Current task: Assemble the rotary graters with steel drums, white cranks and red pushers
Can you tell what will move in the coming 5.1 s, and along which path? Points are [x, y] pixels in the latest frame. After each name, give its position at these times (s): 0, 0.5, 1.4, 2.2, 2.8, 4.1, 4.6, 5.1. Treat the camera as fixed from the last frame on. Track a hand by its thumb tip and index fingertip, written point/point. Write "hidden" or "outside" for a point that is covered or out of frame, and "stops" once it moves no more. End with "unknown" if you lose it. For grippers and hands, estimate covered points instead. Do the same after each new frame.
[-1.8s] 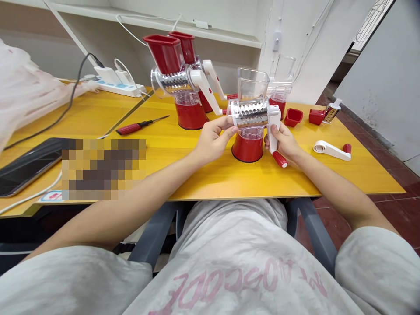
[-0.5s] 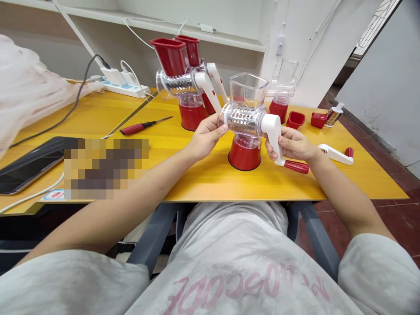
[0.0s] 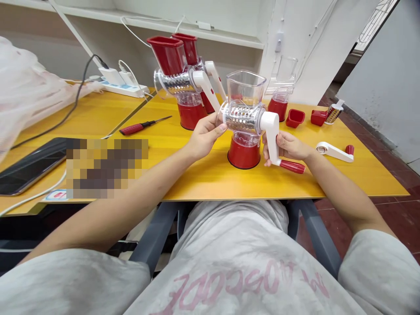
clear grater body with red base: [245, 130] [245, 134] [247, 135] [249, 138] [247, 136] stops
steel grating drum: [242, 117] [244, 121] [246, 123] [248, 127] [245, 125] [242, 122] [245, 121] [246, 123]
white crank with red grip: [273, 143] [278, 140] hidden [284, 114] [281, 151] [275, 148] [276, 149] [279, 148]
left hand: [228, 123]/[226, 128] [236, 139]/[233, 133] [243, 153]/[228, 110] [244, 156]/[230, 115] [236, 154]/[228, 109] [232, 147]/[229, 111] [238, 142]/[227, 133] [239, 145]/[232, 132]
right hand: [276, 135]/[265, 142] [277, 133]/[275, 125] unknown

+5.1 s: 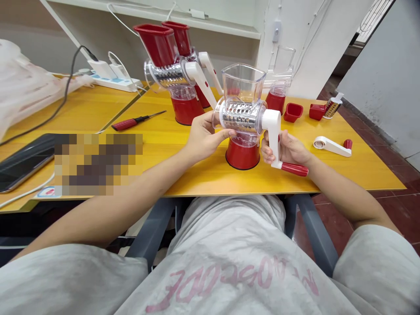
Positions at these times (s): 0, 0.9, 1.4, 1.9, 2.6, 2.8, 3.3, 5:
white crank with red grip: [275, 143] [275, 141] [278, 140] [277, 141] [278, 140] [278, 140] [280, 133] [276, 118]
left hand: [234, 140]/[228, 127] [232, 140]/[228, 130] [239, 138]/[224, 132] [241, 138]/[227, 131] [241, 138]/[233, 129] [244, 141]/[229, 135] [244, 142]/[232, 134] [246, 149]/[241, 135]
right hand: [280, 131]/[269, 143] [276, 136]/[269, 139] [280, 114]/[269, 142] [280, 134]/[271, 142] [300, 90]/[308, 79] [287, 108]/[301, 90] [280, 113]/[285, 126] [283, 139]/[285, 131]

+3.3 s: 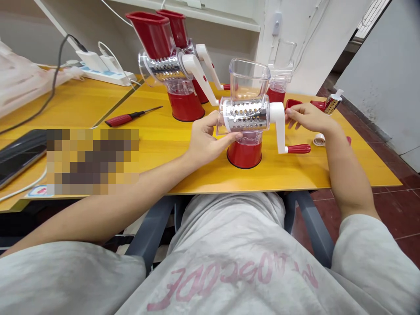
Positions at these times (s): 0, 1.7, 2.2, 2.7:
white crank with red grip: [281, 130] [281, 115] [288, 72] [289, 142]
left hand: [245, 139]/[232, 131] [248, 146]/[241, 132] [246, 147]/[240, 133] [244, 148]/[243, 130]
right hand: [280, 110]/[285, 123] [284, 136]/[285, 128] [314, 48]/[297, 30] [303, 175]/[304, 165]

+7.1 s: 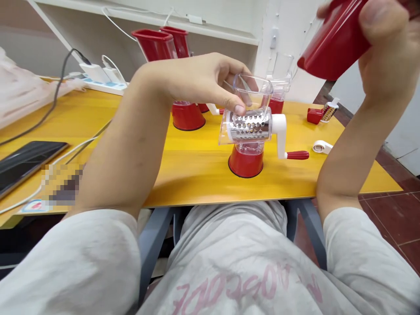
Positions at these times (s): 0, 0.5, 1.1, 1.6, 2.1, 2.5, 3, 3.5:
white crank with red grip: [282, 140] [282, 140] [282, 140] [282, 140] [282, 140] [282, 140] [298, 151] [305, 141]
red food pusher: [290, 105] [267, 52] [253, 78] [248, 102] [252, 98] stops
left hand: [244, 115]/[255, 93] [253, 118]/[252, 102] [249, 117]/[254, 103] unknown

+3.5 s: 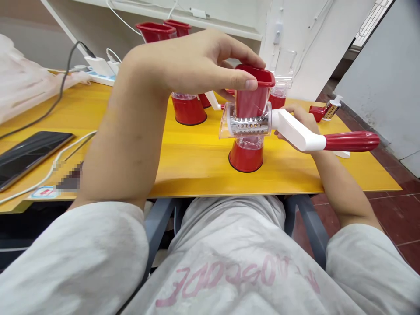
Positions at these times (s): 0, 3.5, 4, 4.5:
clear grater body with red base: [249, 129] [260, 88] [256, 83] [259, 73]
steel grating drum: [249, 123] [261, 77] [258, 74] [258, 74]
white crank with red grip: [304, 136] [278, 90] [274, 83] [274, 84]
red food pusher: [253, 91] [263, 57] stops
clear grater body with red base: [282, 81] [357, 45] [328, 40] [268, 90]
left hand: [255, 86]/[263, 74] [263, 88]/[259, 70] [250, 84]/[249, 60] [205, 2]/[233, 30]
right hand: [272, 134]/[276, 118] [345, 61]/[366, 32] [319, 71]/[335, 12] [253, 134]/[256, 101]

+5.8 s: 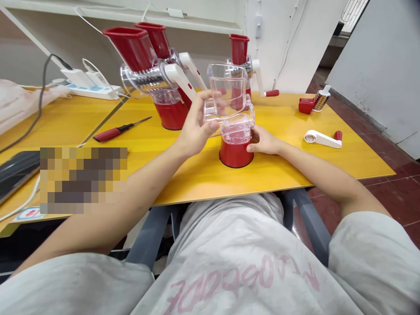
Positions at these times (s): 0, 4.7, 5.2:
steel grating drum: [322, 99] [175, 86] [163, 98]
left hand: [212, 127]/[217, 93] [131, 84]/[159, 80] [111, 92]/[145, 99]
right hand: [246, 151]/[232, 128] [311, 58]/[310, 45] [313, 136]/[315, 129]

